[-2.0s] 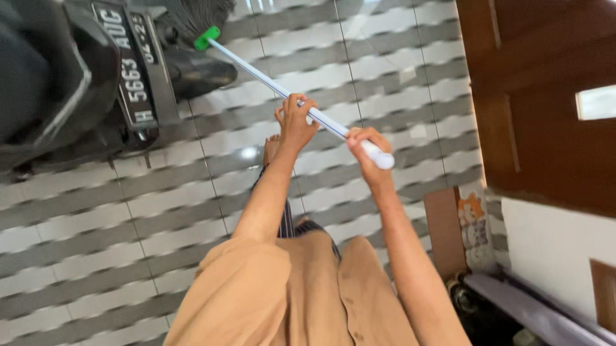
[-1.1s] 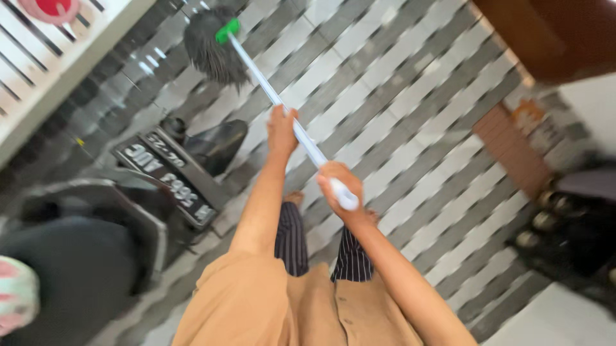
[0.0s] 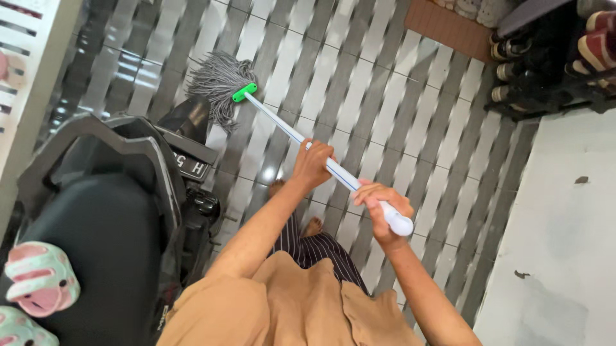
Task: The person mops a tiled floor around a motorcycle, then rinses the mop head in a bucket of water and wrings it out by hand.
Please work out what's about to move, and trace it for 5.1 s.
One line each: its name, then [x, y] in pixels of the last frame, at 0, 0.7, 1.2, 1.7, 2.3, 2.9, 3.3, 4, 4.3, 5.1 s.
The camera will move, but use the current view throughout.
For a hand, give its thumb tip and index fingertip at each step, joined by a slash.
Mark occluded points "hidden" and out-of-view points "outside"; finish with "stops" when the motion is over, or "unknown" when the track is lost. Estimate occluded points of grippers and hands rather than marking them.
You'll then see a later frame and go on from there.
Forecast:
string mop with white handle and green clamp: [287, 129] [190, 20] [230, 130] [283, 275] [250, 184] [231, 71] [257, 156] [301, 180] [300, 111] [352, 235]
left hand: [332, 161]/[327, 161] [221, 88]/[225, 70] [264, 168]/[265, 160] [329, 258]/[324, 261] [276, 205]/[269, 207] [244, 136]/[251, 112] [273, 196]/[279, 182] [315, 208]/[310, 207] [306, 154]/[308, 137] [358, 253]/[359, 248]
right hand: [367, 200]/[364, 201] [214, 87]/[218, 83] [272, 205]/[277, 204] outside [257, 304]/[261, 302] [236, 141]/[238, 134] [272, 253]/[273, 252] [306, 292]/[305, 293] [307, 186]/[308, 184] [383, 339]/[384, 339]

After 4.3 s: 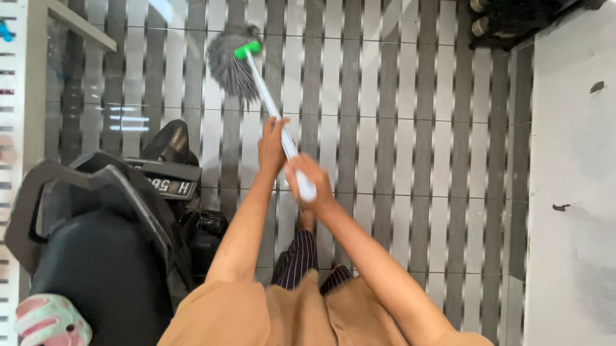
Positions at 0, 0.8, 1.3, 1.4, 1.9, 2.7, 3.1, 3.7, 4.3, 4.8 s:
string mop with white handle and green clamp: [267, 98] [354, 208] [380, 188] [371, 151] [379, 83] [587, 151] [570, 174] [390, 187] [389, 201] [566, 253]
left hand: [291, 143]/[288, 124] [373, 228]/[372, 222] [389, 209]/[383, 212] [377, 183]/[370, 181] [378, 138]/[382, 117] [551, 200]/[556, 190] [525, 218]/[528, 218] [392, 216]/[391, 218] [396, 213]/[395, 214] [542, 277]/[549, 276]
right hand: [290, 169]/[290, 167] [411, 307]/[412, 306] [412, 290]/[414, 291] [397, 249]/[400, 251] [416, 168]/[418, 165] outside [589, 259]/[595, 259] [435, 283]/[437, 282] [449, 285]/[449, 284] outside

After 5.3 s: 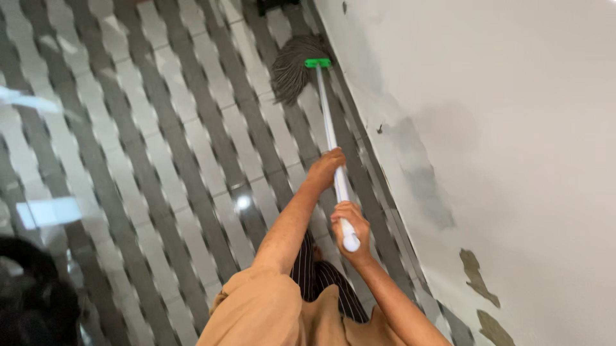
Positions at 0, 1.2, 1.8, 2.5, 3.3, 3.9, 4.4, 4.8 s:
string mop with white handle and green clamp: [327, 120] [336, 204] [158, 268] outside outside outside outside outside
left hand: [336, 170]/[341, 165] [363, 233]/[362, 232] [217, 268]/[215, 271] [152, 334]/[145, 339] outside [63, 315]/[43, 305] outside/[154, 345] outside
right hand: [335, 219]/[334, 215] [371, 299]/[371, 300] outside outside outside outside outside outside

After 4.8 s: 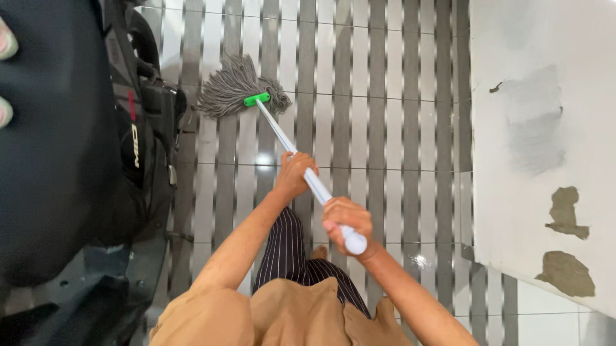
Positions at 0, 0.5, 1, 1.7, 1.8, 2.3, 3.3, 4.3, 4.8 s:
string mop with white handle and green clamp: [281, 135] [234, 30] [265, 52] [355, 135] [350, 116] [342, 18] [450, 145] [458, 82] [531, 159]
left hand: [315, 168]/[310, 171] [250, 98]/[254, 78] [280, 115]/[286, 95] [373, 170]/[370, 169] [363, 155]/[360, 155] [348, 90]/[357, 65] [455, 171]/[451, 174] [436, 138]/[452, 119] [519, 188]/[515, 188]
right hand: [326, 221]/[327, 223] [247, 102]/[249, 96] [283, 117]/[284, 110] [399, 217]/[401, 217] [384, 201]/[385, 200] [356, 78]/[359, 70] [514, 213]/[517, 212] [492, 149]/[496, 143] [593, 238]/[593, 236]

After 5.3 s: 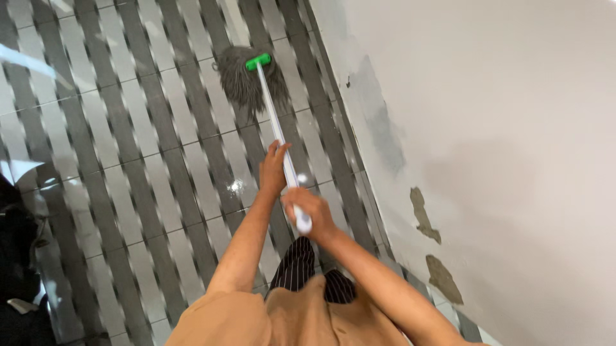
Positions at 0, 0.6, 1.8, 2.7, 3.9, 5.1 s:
string mop with white handle and green clamp: [272, 114] [306, 127] [332, 79] [344, 257] outside outside
left hand: [288, 163]/[289, 147] [325, 176]/[328, 156] [342, 145]/[347, 120] [362, 289]/[364, 282] outside outside
right hand: [291, 203]/[287, 199] [340, 205]/[340, 201] [340, 146]/[344, 137] outside outside outside

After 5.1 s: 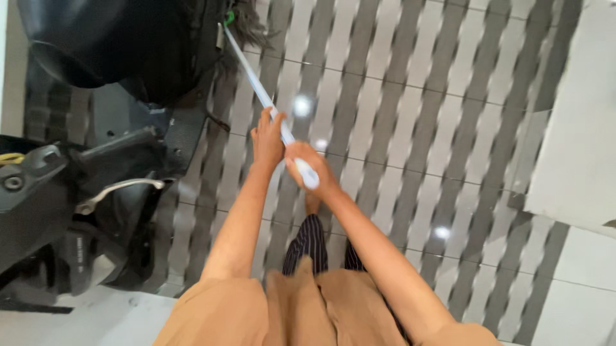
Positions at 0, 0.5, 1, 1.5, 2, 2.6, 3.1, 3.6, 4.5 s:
string mop with white handle and green clamp: [257, 85] [303, 139] [308, 122] [287, 38] [329, 151] [353, 112] [367, 45] [413, 170] [373, 33]
left hand: [287, 135]/[286, 119] [345, 181]/[341, 169] [334, 170]/[331, 168] [303, 107]/[309, 83] [352, 186]/[355, 177] [364, 156]/[363, 151] [371, 120]/[382, 97] [429, 201]/[424, 198] [366, 96]/[372, 83]
right hand: [295, 163]/[294, 157] [344, 232]/[346, 230] [322, 226]/[323, 228] [296, 108]/[299, 101] [367, 251]/[368, 250] [370, 215]/[370, 214] [377, 124]/[383, 114] [461, 267]/[462, 264] [392, 126]/[392, 123]

